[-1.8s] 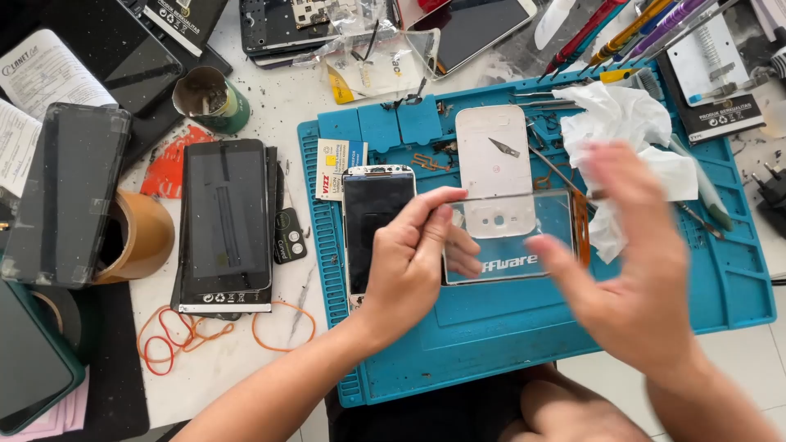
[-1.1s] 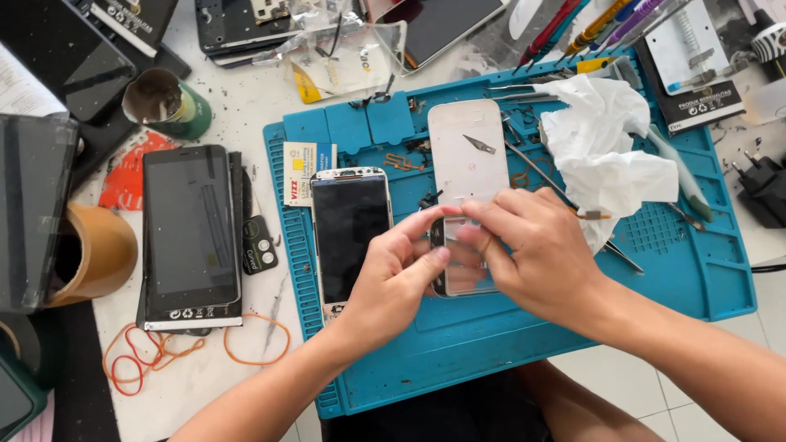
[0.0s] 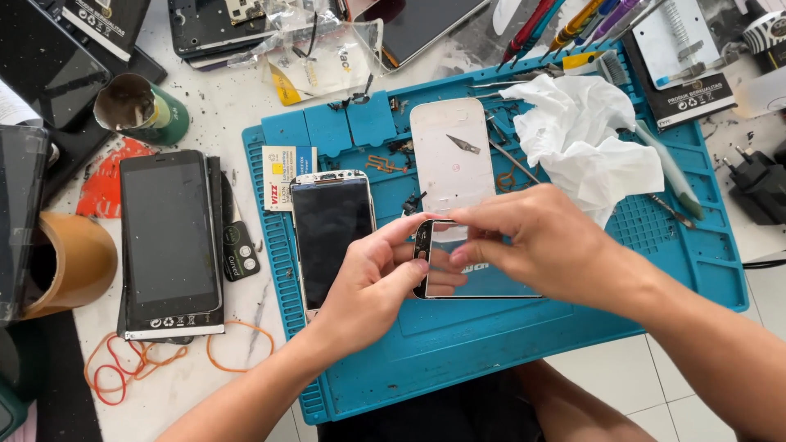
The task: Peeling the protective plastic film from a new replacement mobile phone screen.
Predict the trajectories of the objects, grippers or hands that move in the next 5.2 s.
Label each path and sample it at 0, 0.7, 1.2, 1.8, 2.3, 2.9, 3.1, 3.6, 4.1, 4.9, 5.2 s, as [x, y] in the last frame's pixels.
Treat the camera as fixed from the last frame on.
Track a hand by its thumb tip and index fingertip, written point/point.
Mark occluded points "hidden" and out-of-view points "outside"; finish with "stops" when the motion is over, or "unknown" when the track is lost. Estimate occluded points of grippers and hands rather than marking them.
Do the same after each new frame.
clear phone touchscreen glass with orange flex cable: [486, 259] [480, 241] [479, 239] [487, 253] [433, 226] [422, 235] [425, 244] [422, 242] [420, 240] [424, 238] [423, 235]
left hand: [425, 259]/[448, 219] [411, 250]/[430, 204] [413, 249]/[425, 209] [412, 250]/[426, 211] [433, 257]/[431, 188] [421, 259]/[426, 204] [418, 267]/[432, 211] [416, 264]/[430, 207] [416, 263]/[427, 207] [427, 261]/[429, 201] [430, 259]/[430, 201]
right hand: [458, 251]/[432, 222] [508, 218]/[498, 202] [486, 236]/[516, 221] [514, 234]/[501, 211] [520, 218]/[491, 191] [497, 387]/[422, 270] [532, 294]/[483, 177] [542, 346]/[473, 214] [513, 393]/[431, 269] [487, 370]/[426, 253] [505, 387]/[427, 257]

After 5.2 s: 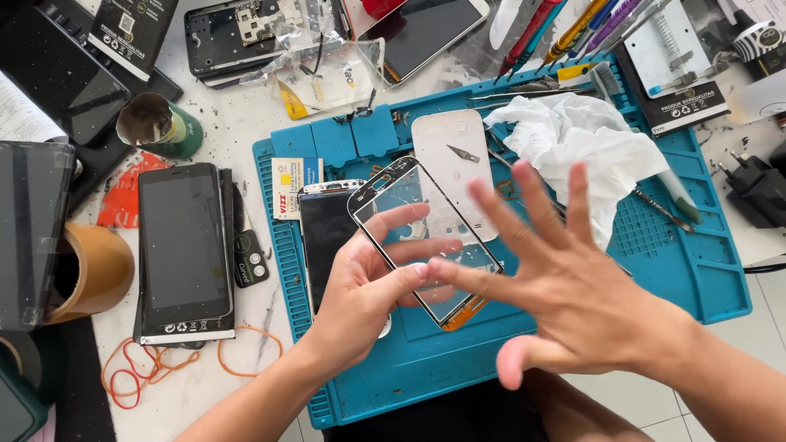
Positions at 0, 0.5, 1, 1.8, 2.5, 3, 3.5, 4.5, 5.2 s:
clear phone touchscreen glass with orange flex cable: [425, 242] [429, 245] [426, 246] [428, 248] [427, 254] [446, 272] [445, 276] [447, 278] [469, 297]
left hand: [431, 265]/[431, 210] [433, 270]/[434, 215] [433, 269]/[430, 213] [433, 273]/[430, 210] [435, 274]/[436, 218] [455, 301]/[462, 237] [454, 300]/[462, 241] [453, 300]/[465, 245] [473, 346]/[488, 236]
right hand: [504, 387]/[428, 262] [516, 319]/[456, 202] [498, 314]/[440, 216] [493, 378]/[438, 241] [454, 343]/[437, 274] [467, 292]/[468, 289] [480, 282]/[485, 282] [504, 275]/[492, 275] [467, 288]/[486, 203]

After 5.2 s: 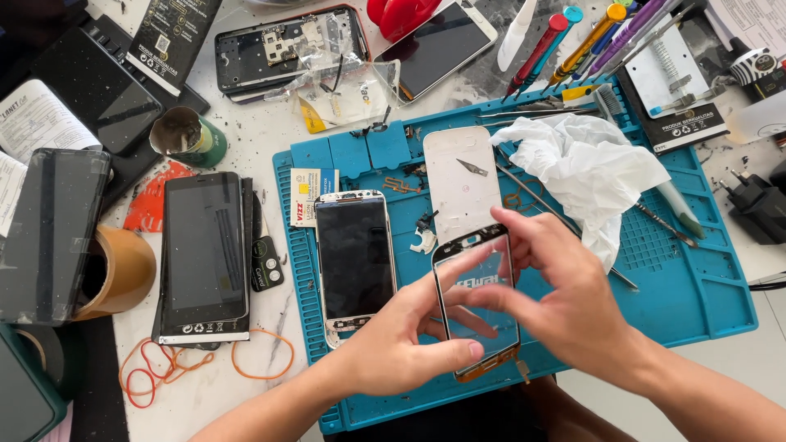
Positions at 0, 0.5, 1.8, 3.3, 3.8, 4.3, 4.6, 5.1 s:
clear phone touchscreen glass with orange flex cable: [475, 302] [486, 308] [485, 310] [485, 324] [479, 317] [477, 322] [475, 317] [480, 316]
left hand: [479, 348]/[494, 244] [479, 330]/[500, 282] [474, 327]/[496, 294] [463, 340]/[499, 305] [465, 328]/[491, 293] [462, 330]/[484, 294] stops
right hand: [474, 294]/[492, 213] [491, 287]/[486, 231] [495, 290]/[479, 219] [503, 297]/[486, 224] [491, 287]/[474, 220] [501, 291]/[477, 217] [475, 305]/[474, 217] [494, 290]/[471, 215]

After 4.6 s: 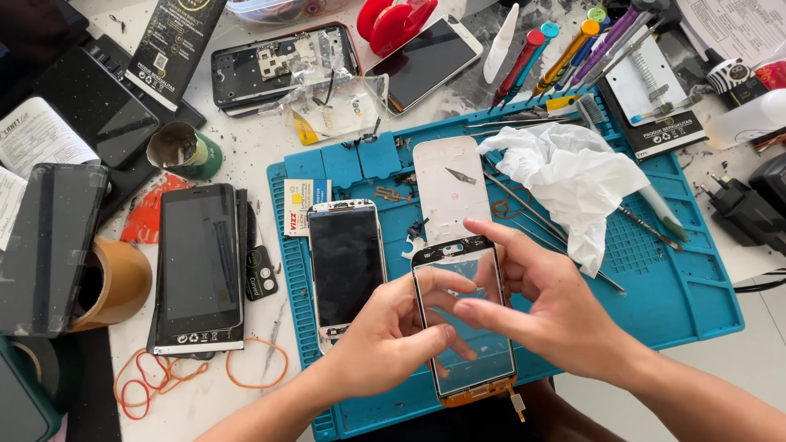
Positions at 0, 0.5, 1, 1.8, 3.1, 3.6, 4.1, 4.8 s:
clear phone touchscreen glass with orange flex cable: [463, 320] [467, 319] [467, 323] [473, 335] [472, 331] [467, 326] [457, 324] [446, 316]
left hand: [446, 332]/[474, 292] [450, 331]/[473, 293] [443, 337]/[473, 296] [457, 343]/[478, 303] [461, 339]/[474, 302] [453, 336]/[470, 295] [445, 328]/[465, 292] [430, 319]/[453, 283]
right hand: [462, 309]/[460, 223] [480, 294]/[457, 221] [468, 302]/[459, 236] [496, 303]/[470, 229] [471, 313]/[460, 230] [486, 298]/[462, 222] [496, 294]/[464, 219] [507, 268]/[506, 267]

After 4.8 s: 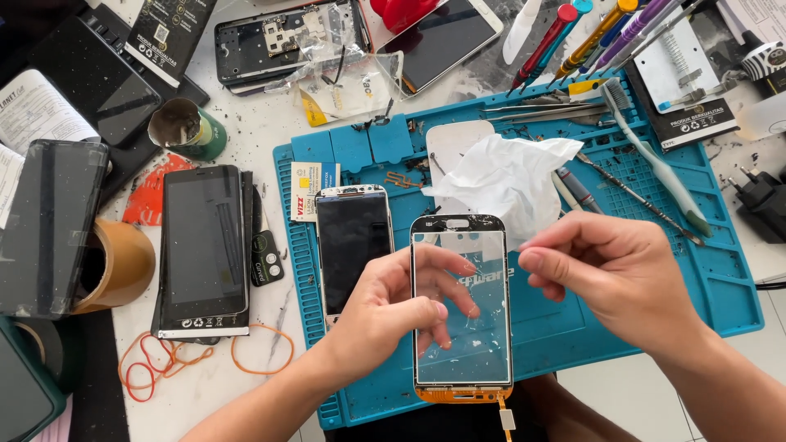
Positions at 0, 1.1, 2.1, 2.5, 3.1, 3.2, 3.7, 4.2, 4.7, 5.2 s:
clear phone touchscreen glass with orange flex cable: [461, 308] [462, 308] [471, 304] [482, 308] [483, 315] [481, 313] [483, 308] [486, 312] [485, 317] [486, 306]
left hand: [445, 310]/[468, 274] [446, 310]/[470, 276] [457, 307]/[477, 270] [472, 321]/[487, 276] [471, 323]/[491, 283] [471, 321]/[488, 282] [473, 318]/[488, 275] [471, 322]/[488, 283] [473, 329]/[489, 283] [475, 319]/[488, 274]
right hand: [526, 259]/[524, 259] [521, 261]/[511, 249] [486, 285]/[495, 206] [490, 283]/[476, 219] [510, 285]/[486, 218] [509, 281]/[485, 216] [494, 274]/[479, 216] [504, 283]/[485, 221] [515, 286]/[488, 221] [496, 275]/[482, 214]

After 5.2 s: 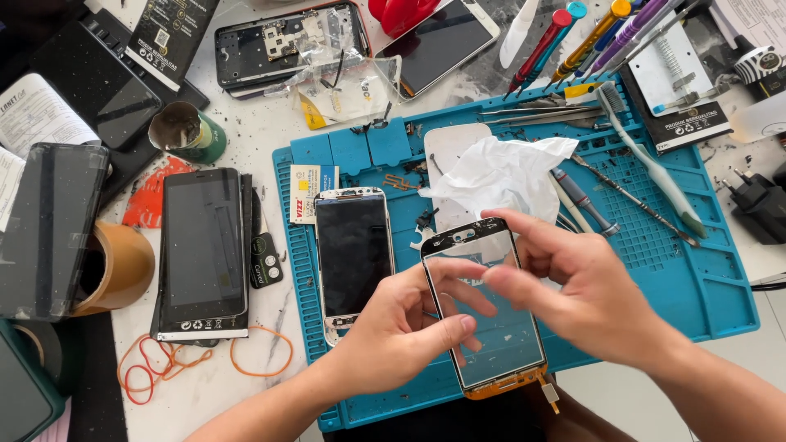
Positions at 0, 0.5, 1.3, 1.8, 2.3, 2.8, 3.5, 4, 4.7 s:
clear phone touchscreen glass with orange flex cable: [484, 307] [485, 312] [479, 307] [476, 317] [470, 302] [464, 298] [460, 290] [457, 292] [454, 282]
left hand: [473, 320]/[486, 275] [472, 327]/[487, 283] [461, 323]/[488, 284] [458, 327]/[484, 282] [457, 310]/[477, 266] [451, 308]/[470, 263] [442, 305]/[468, 261] [439, 308]/[463, 251] [442, 294]/[464, 254]
right hand: [494, 276]/[479, 217] [507, 281]/[484, 226] [486, 282]/[491, 245] [518, 270]/[489, 242] [484, 262]/[470, 218] [456, 263]/[472, 237] [457, 254]/[468, 232] [445, 252]/[461, 223] [483, 247]/[463, 195]

